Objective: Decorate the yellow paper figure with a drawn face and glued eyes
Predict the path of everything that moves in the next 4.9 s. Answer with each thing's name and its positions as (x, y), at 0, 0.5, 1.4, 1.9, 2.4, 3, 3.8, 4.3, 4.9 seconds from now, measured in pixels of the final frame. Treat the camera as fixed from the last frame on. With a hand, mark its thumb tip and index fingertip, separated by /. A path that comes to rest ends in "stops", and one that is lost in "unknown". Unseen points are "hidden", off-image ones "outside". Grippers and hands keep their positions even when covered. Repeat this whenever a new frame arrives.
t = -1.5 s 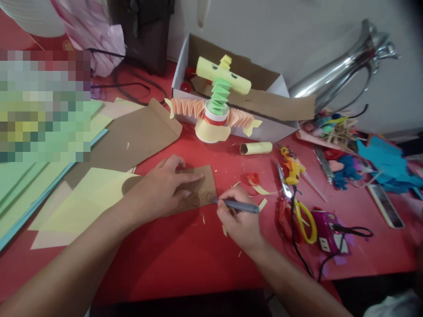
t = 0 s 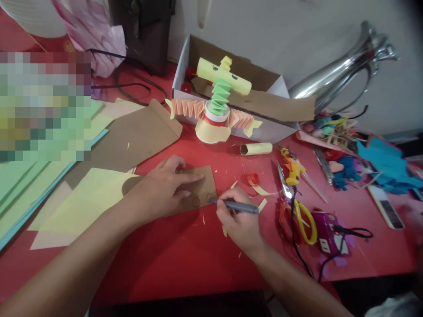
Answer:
gray-blue pen: (237, 205) (239, 206) (238, 206) (237, 207) (239, 206) (237, 206) (223, 212) stops
right hand: (221, 201)/(222, 205) (220, 199)/(221, 204) (220, 199)/(221, 205) (219, 200)/(221, 206) (221, 199)/(222, 206) (220, 199)/(221, 204) (206, 206)/(207, 209) stops

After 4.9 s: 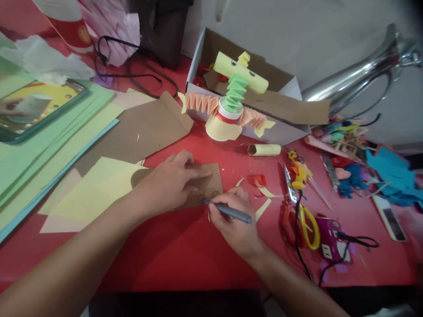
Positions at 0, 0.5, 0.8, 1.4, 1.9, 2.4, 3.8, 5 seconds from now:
gray-blue pen: (230, 210) (229, 213) (229, 213) (230, 214) (233, 216) (274, 198) (235, 209) (230, 213)
left hand: (195, 185)/(209, 174) (195, 186)/(209, 174) (194, 186)/(209, 174) (194, 186)/(209, 174) (194, 185)/(209, 173) (190, 155)/(196, 153) (200, 177)/(210, 174) (199, 177)/(208, 175)
right hand: (212, 204)/(212, 208) (212, 205)/(213, 209) (211, 204)/(213, 209) (213, 204)/(213, 210) (217, 206)/(218, 212) (256, 185)/(254, 180) (220, 207)/(220, 208) (213, 205)/(215, 210)

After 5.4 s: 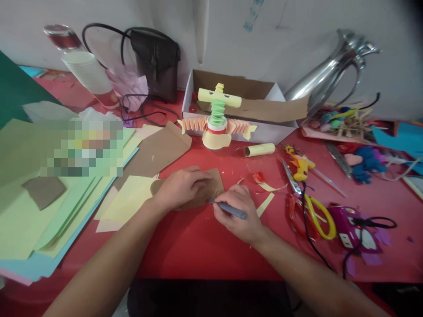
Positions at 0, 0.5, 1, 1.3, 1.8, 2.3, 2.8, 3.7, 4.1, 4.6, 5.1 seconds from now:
gray-blue pen: (230, 209) (228, 210) (227, 211) (226, 212) (234, 211) (232, 211) (245, 205) (239, 210) (239, 210) (235, 212) (239, 213)
right hand: (215, 203)/(217, 207) (214, 205)/(214, 207) (213, 207)/(213, 208) (213, 207)/(213, 209) (218, 205)/(219, 209) (215, 207)/(215, 209) (232, 199)/(233, 203) (226, 201)/(227, 205) stops

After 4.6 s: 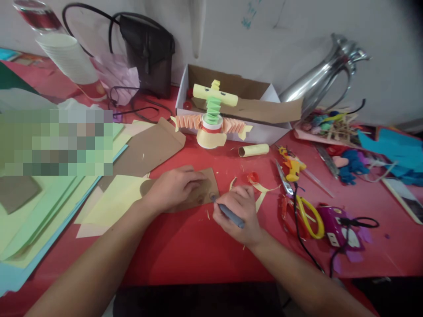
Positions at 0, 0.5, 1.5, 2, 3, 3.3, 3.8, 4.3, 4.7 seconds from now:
gray-blue pen: (229, 214) (233, 215) (252, 186) (246, 186) (230, 191) (226, 186) (224, 187) (198, 164) (182, 159)
left hand: (197, 182)/(205, 178) (196, 182)/(206, 179) (190, 172)/(199, 167) (211, 185)/(208, 183) (207, 170)/(202, 176) (210, 180)/(204, 178) (213, 186)/(207, 181) (194, 165)/(187, 161) (177, 160)/(173, 149)
right hand: (217, 203)/(220, 209) (219, 203)/(222, 209) (237, 183)/(236, 181) (239, 183)/(233, 182) (229, 190)/(223, 182) (227, 188)/(220, 183) (228, 188)/(223, 183) (230, 193)/(229, 173) (302, 228)/(299, 218)

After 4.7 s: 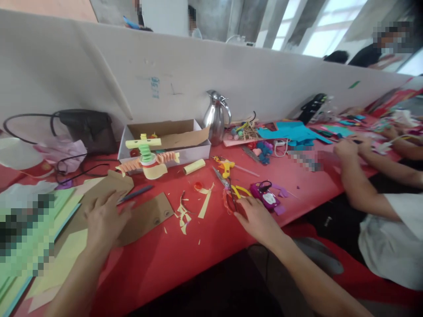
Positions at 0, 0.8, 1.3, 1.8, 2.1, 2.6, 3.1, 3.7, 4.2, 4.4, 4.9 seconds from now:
brown cardboard piece with drawn eyes: (140, 220) (140, 220) (140, 220) (140, 224) (130, 220) (143, 211) (102, 232) (104, 239) (106, 238) (105, 238) (82, 239)
scissors with red and yellow handles: (231, 192) (231, 192) (229, 208) (259, 218) (231, 235) (197, 209) (199, 248) (190, 260) (190, 259) (188, 260) (209, 277)
left hand: (130, 201)/(126, 194) (227, 227)/(231, 227) (137, 250)/(147, 239) (128, 248)/(142, 238) (115, 253)/(132, 236) (124, 246)/(119, 234) (121, 237)/(120, 231) (135, 244)/(136, 239) (136, 243)/(137, 239) (136, 244)/(137, 241) (106, 247)/(108, 245)
right hand: (239, 211)/(237, 205) (254, 208)/(248, 202) (230, 221)/(228, 204) (266, 214)/(252, 218) (216, 234)/(219, 235) (175, 219)/(186, 206) (183, 254)/(178, 240) (177, 272)/(169, 251) (176, 271)/(173, 256) (173, 271)/(173, 259) (210, 282)/(197, 278)

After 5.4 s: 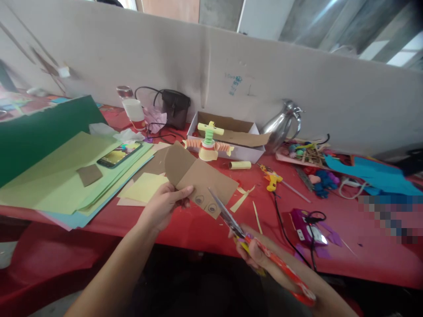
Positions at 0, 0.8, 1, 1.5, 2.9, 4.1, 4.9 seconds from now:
brown cardboard piece with drawn eyes: (200, 179) (201, 174) (203, 172) (206, 170) (200, 174) (194, 170) (184, 170)
scissors with red and yellow handles: (246, 240) (244, 227) (246, 226) (245, 220) (235, 213) (232, 216) (224, 225)
left hand: (196, 188)/(191, 192) (197, 183)/(195, 185) (199, 179)/(196, 184) (200, 172)/(194, 178) (194, 176)/(190, 180) (202, 183)/(198, 181) (191, 183)/(185, 182)
right hand: (248, 240)/(235, 242) (243, 222)/(232, 231) (244, 221)/(234, 230) (241, 215)/(233, 226) (228, 209)/(231, 222) (225, 210)/(219, 214) (221, 220)/(217, 233)

